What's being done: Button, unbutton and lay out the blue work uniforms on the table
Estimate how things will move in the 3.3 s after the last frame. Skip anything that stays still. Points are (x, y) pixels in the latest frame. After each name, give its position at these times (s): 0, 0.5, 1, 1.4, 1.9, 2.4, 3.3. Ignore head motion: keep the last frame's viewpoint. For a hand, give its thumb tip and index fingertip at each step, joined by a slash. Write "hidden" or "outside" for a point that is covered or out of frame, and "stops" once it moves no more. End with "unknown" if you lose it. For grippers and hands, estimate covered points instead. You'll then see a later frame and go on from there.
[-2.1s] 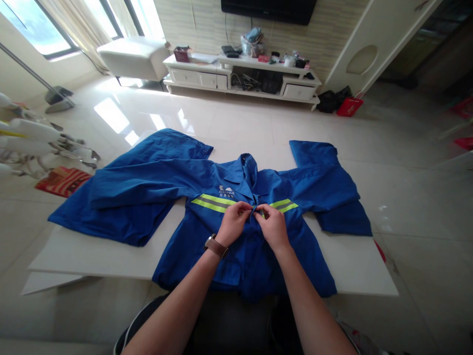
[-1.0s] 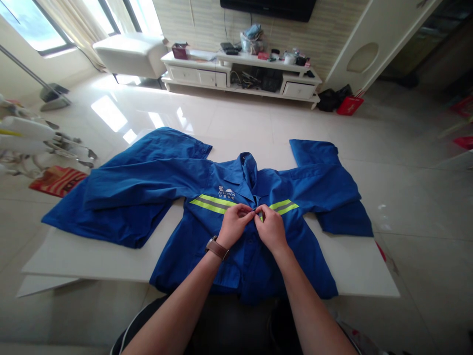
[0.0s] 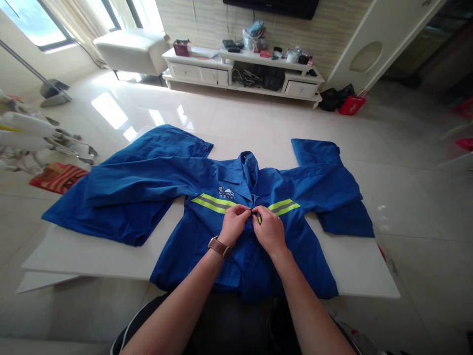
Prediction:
left hand: (252, 212)/(251, 212) (250, 212)/(243, 211) (252, 210)/(240, 210) (254, 215)/(247, 212) (243, 218)/(244, 218) (212, 238)/(216, 220) (207, 238)/(215, 223)
right hand: (255, 215)/(251, 214) (255, 214)/(250, 213) (255, 213)/(251, 207) (259, 218)/(251, 214) (266, 219)/(262, 217) (272, 240)/(267, 223) (274, 240)/(270, 225)

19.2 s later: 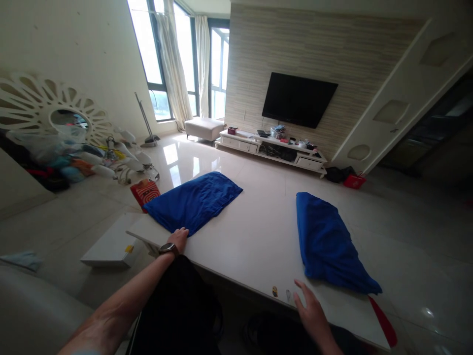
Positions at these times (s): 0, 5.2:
blue short-sleeved work shirt: (194, 202) (229, 220)
right hand: (296, 292)/(294, 281) (283, 316)/(279, 286)

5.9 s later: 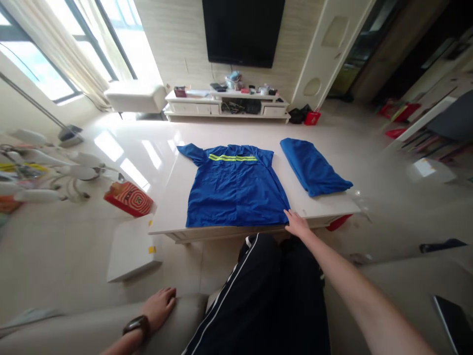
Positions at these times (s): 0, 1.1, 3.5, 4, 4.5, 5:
left hand: (174, 297)/(175, 302) (179, 295)/(176, 306) (213, 268)/(217, 267) (247, 219)/(248, 221) (251, 222)/(247, 224) (254, 222)/(250, 224)
right hand: (288, 226)/(284, 212) (323, 227)/(322, 226) (275, 238)/(265, 232) (268, 224)/(261, 223) (256, 230)/(255, 222) (257, 220)/(254, 222)

